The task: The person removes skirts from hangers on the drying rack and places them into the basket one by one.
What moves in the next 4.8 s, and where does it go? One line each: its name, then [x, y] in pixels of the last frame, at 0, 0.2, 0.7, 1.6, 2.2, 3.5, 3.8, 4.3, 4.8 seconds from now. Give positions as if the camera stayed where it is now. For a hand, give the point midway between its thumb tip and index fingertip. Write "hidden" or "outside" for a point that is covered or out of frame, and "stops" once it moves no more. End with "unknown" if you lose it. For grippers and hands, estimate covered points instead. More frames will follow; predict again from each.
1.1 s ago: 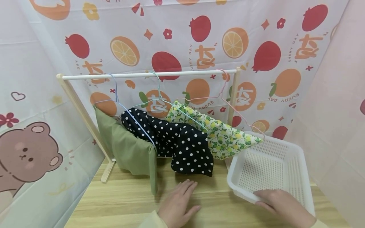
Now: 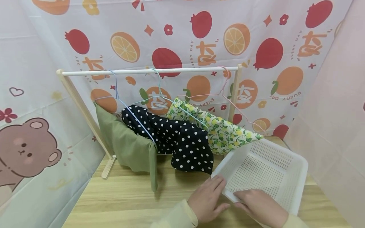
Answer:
white plastic basket: [261, 179] [260, 179] [259, 180] [247, 187] [232, 193] [218, 193] [218, 194] [213, 192] [211, 191]
left hand: [219, 193] [218, 194] [214, 194] [197, 189] [183, 185] [169, 176] [167, 180] [160, 185] [159, 184]
right hand: [224, 201] [222, 201] [220, 202] [228, 196] [240, 182] [248, 179] [248, 179] [246, 180] [245, 181]

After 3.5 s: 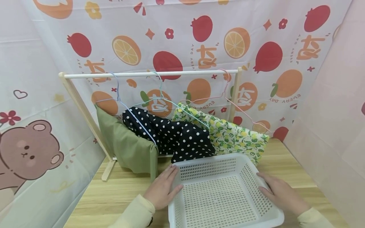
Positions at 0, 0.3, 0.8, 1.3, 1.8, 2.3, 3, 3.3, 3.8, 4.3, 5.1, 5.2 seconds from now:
white plastic basket: [220, 195] [219, 195] [214, 194] stops
left hand: [170, 178] [168, 182] [161, 187] [160, 186] [161, 185] [161, 185] [161, 189] [162, 192] stops
right hand: [249, 181] [249, 181] [247, 182] [246, 182] [247, 183] [246, 183] [248, 180] [248, 172] [242, 145] [231, 119] [216, 95] [214, 95]

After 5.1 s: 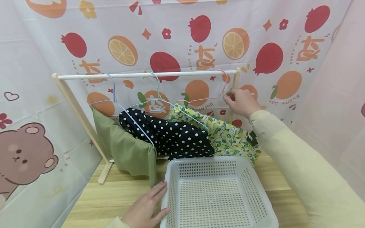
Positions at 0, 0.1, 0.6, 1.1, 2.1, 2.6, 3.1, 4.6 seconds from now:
pink hanger: [222, 108] [222, 108] [223, 108] [223, 106] [231, 98] [229, 106] [236, 118] [263, 127]
lemon print skirt: [224, 136] [224, 136] [223, 137] [224, 137] [223, 135] [222, 145] [222, 151] [232, 156]
right hand: [215, 96] [214, 96] [209, 99] [211, 97] [217, 89] [217, 94] [225, 110] [264, 124]

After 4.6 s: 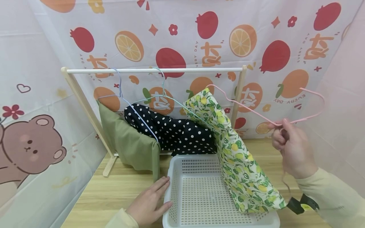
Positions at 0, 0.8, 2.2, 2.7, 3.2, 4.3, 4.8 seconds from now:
pink hanger: [268, 127] [284, 119] [264, 122] [242, 122] [239, 125] [235, 131] [232, 132]
lemon print skirt: [235, 155] [238, 149] [216, 168] [212, 163] [210, 164] [215, 173] [215, 172]
left hand: [160, 193] [161, 193] [160, 194] [161, 193] [161, 193] [166, 138] [171, 137]
right hand: [269, 124] [288, 115] [268, 120] [240, 123] [234, 126] [232, 131] [228, 135]

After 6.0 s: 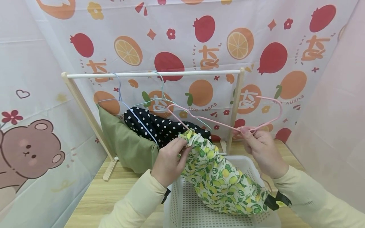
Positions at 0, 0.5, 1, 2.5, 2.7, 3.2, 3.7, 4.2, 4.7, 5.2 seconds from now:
pink hanger: [234, 133] [236, 133] [237, 131] [234, 137] [236, 137] [235, 136] [226, 141] [222, 143] [221, 143] [229, 145]
lemon print skirt: [219, 177] [223, 179] [228, 179] [227, 188] [229, 187] [226, 187] [223, 188] [221, 189] [220, 188] [222, 186]
left hand: [181, 149] [185, 159] [188, 169] [185, 195] [181, 192] [187, 176] [191, 161] [188, 173] [185, 168] [183, 167]
right hand: [229, 133] [230, 132] [232, 131] [229, 136] [231, 135] [230, 136] [223, 140] [219, 142] [219, 143] [227, 143]

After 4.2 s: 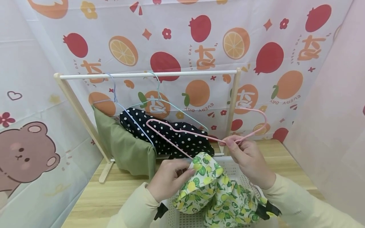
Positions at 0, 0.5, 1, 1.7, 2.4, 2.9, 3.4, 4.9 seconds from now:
pink hanger: [218, 144] [218, 144] [225, 146] [242, 138] [245, 137] [231, 141] [221, 145] [227, 144]
lemon print skirt: [217, 191] [216, 190] [218, 188] [220, 182] [224, 188] [223, 193] [225, 195] [215, 196]
left hand: [184, 175] [181, 170] [178, 169] [171, 167] [176, 174] [190, 170] [206, 170] [169, 200]
right hand: [215, 144] [215, 144] [223, 144] [239, 138] [240, 135] [228, 141] [219, 145] [226, 143]

